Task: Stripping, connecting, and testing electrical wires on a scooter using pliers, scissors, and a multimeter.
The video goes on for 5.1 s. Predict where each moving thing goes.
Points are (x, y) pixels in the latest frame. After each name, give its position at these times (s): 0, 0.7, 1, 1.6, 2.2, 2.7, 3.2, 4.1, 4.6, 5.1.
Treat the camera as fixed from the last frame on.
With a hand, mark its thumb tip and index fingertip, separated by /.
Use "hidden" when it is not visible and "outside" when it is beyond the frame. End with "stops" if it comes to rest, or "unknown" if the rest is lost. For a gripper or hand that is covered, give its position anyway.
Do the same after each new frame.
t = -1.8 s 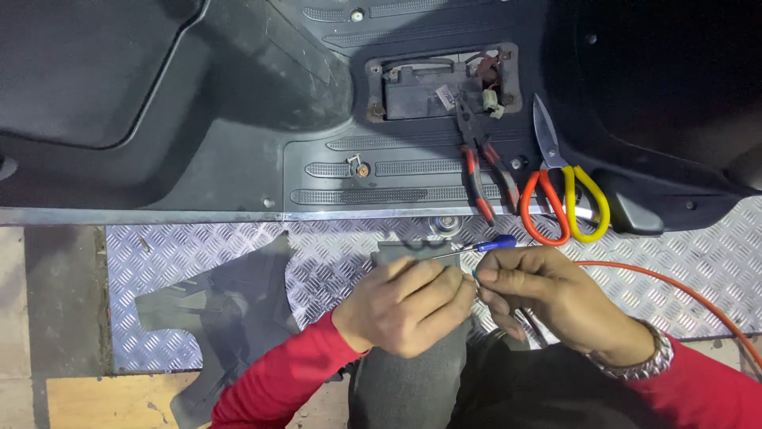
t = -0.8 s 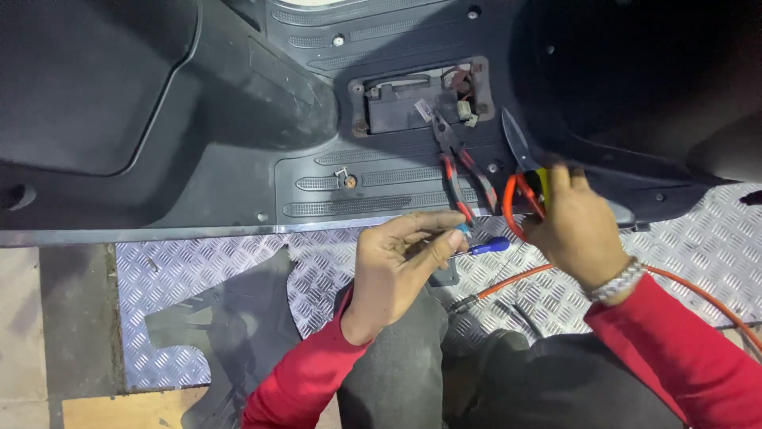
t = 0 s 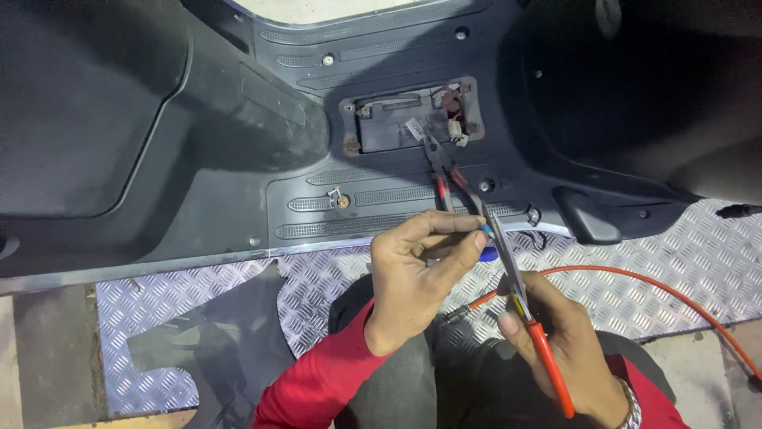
small blue blade fuse: (486, 230) (491, 235) (419, 196) (400, 187) (418, 142) (422, 113) (441, 101) (442, 97) stops
scissors with red and yellow handles: (520, 298) (526, 304) (562, 226) (513, 220) stops
white wired fuse holder: (456, 131) (456, 131) (456, 131) (456, 131) (456, 131) (463, 115) (446, 93) (446, 90) (450, 85) (450, 85)
left hand: (482, 239)/(479, 224) (484, 240)/(481, 227) (416, 200)/(422, 182) (399, 193)/(399, 179) (417, 146)/(413, 135) (425, 115)/(423, 108) (433, 99)/(432, 91) (444, 107)/(437, 94) (448, 107)/(440, 86) (443, 113)/(436, 82)
right hand: (500, 316)/(497, 286) (505, 307)/(512, 313) (550, 248)/(574, 213) (505, 186)/(501, 160) (481, 138)/(471, 129) (473, 117)/(462, 104) (444, 106)/(443, 95) (447, 103)/(443, 96) (449, 97)/(447, 91) (451, 94)/(449, 91)

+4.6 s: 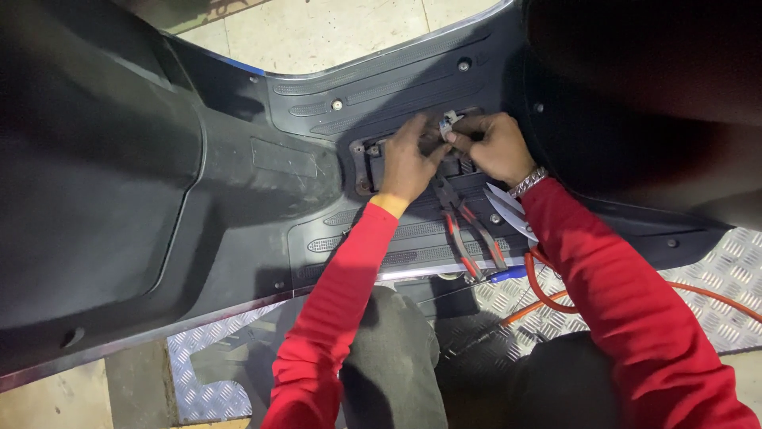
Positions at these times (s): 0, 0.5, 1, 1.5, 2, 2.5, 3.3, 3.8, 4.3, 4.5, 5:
left hand: (449, 141)/(438, 124) (447, 143)/(436, 117) (450, 143)/(439, 121) (440, 117)/(441, 118) (440, 123)/(443, 122) (447, 155)/(441, 127) (440, 180)/(440, 179) unknown
right hand: (449, 132)/(447, 125) (451, 127)/(450, 123) (450, 126)/(449, 123) (451, 132)/(448, 127) (450, 136)/(450, 129) (449, 129)/(449, 123) (448, 163)/(457, 148) unknown

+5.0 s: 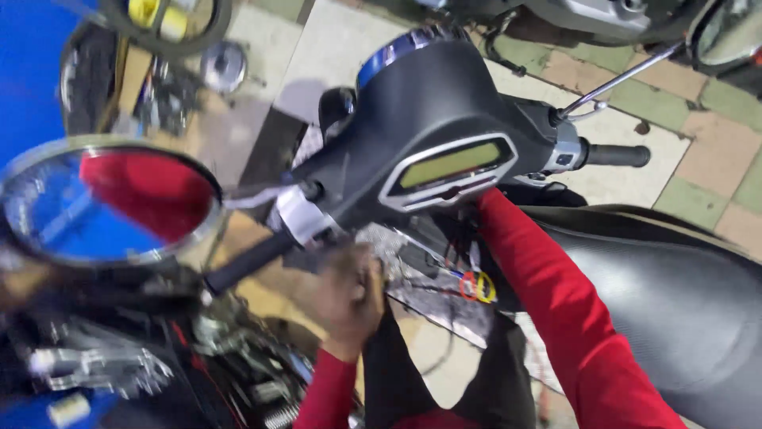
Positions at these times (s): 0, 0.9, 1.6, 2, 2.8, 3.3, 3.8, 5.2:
left hand: (369, 263)/(362, 254) (285, 257)/(258, 244) (302, 225)/(257, 240) (310, 253)/(268, 231) outside outside outside outside
right hand: (449, 171)/(456, 165) (550, 190)/(582, 125) (558, 228)/(610, 189) (465, 337)/(470, 317) outside outside outside outside

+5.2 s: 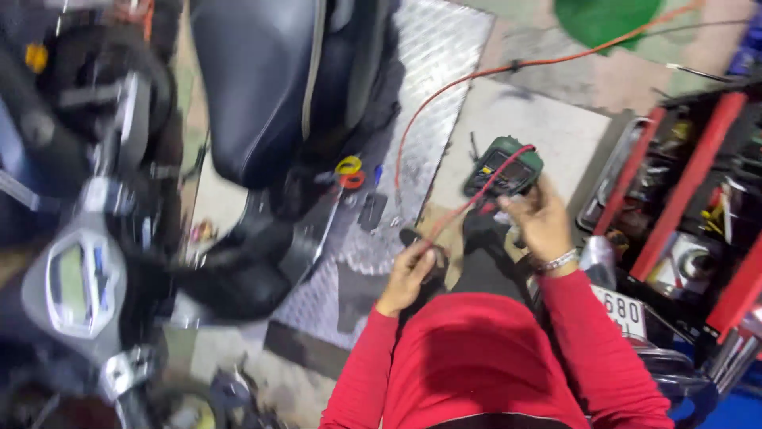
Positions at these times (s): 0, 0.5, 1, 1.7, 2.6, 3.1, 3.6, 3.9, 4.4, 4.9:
green digital multimeter: (504, 170) (376, 187) (342, 207) (316, 217) stops
red test probe: hidden hidden hidden (277, 219) (290, 172) (280, 180) stops
black test probe: hidden hidden (287, 349) hidden (272, 216) (286, 222) (303, 221) stops
left hand: (423, 251)/(429, 258) (294, 325)/(305, 331) (292, 341)/(290, 342) (269, 219)/(265, 215) (267, 214)/(265, 211) (288, 217)/(288, 220) (316, 222)/(305, 223) (308, 225)/(308, 220) (320, 214)/(321, 219) (307, 221)/(300, 222)
right hand: (499, 195)/(515, 168) (404, 198)/(406, 190) (356, 198)/(354, 192) (277, 215)/(267, 211) (280, 174)/(281, 170) (275, 183)/(280, 178) stops

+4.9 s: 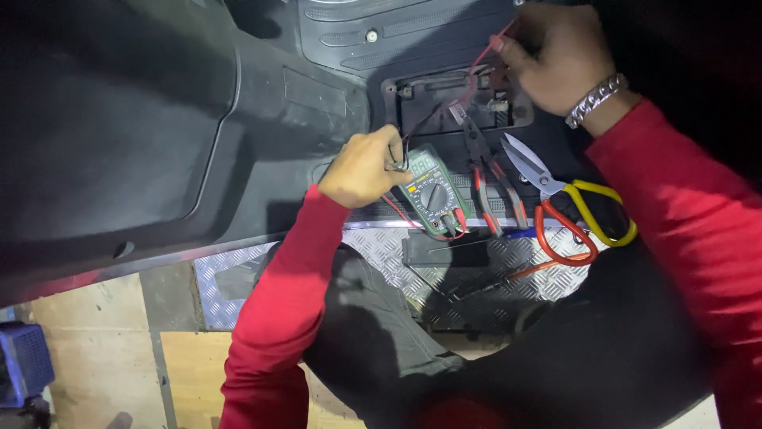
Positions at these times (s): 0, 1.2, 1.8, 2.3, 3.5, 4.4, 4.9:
red test probe: (505, 38) (518, 52) (514, 54) (502, 58) (502, 53) (483, 69) (476, 70)
black test probe: (401, 157) (394, 68) (399, 75) (403, 74) (404, 76) (419, 81) (428, 83)
left hand: (406, 175)/(394, 159) (390, 64)/(384, 74) (414, 67)/(401, 72) (415, 66)/(402, 72) (415, 66)/(404, 70) (420, 76)/(413, 76) (409, 92)/(424, 74)
right hand: (492, 41)/(507, 44) (507, 41)/(516, 39) (508, 48)/(517, 42) (495, 54)/(508, 47) (499, 51)/(510, 47) (481, 69)/(494, 66) (475, 73)/(484, 70)

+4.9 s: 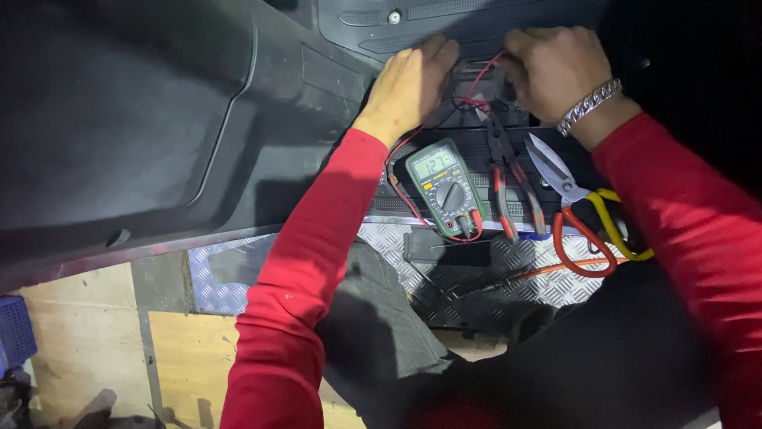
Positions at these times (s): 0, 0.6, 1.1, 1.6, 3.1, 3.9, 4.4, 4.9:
green digital multimeter: (444, 187) (444, 187) (444, 187) (444, 187) (430, 197) (439, 273) (450, 274) (450, 274)
red test probe: (505, 60) (508, 56) (509, 54) (532, 47) (461, 244) hidden hidden hidden
black test probe: (452, 69) (453, 68) (452, 67) (458, 53) hidden hidden hidden hidden
left hand: (431, 77)/(449, 59) (434, 74)/(446, 63) (431, 76)/(447, 61) (436, 61)/(445, 44) (440, 215)/(402, 191) (449, 271)/(452, 260) (491, 186)/(486, 176) (521, 95)/(522, 89)
right hand: (504, 62)/(514, 60) (507, 58)/(516, 57) (505, 55)/(515, 53) (556, 44)/(544, 45) (447, 255)/(475, 211) (523, 128)/(534, 74) (533, 107)/(539, 89) (519, 112)/(529, 86)

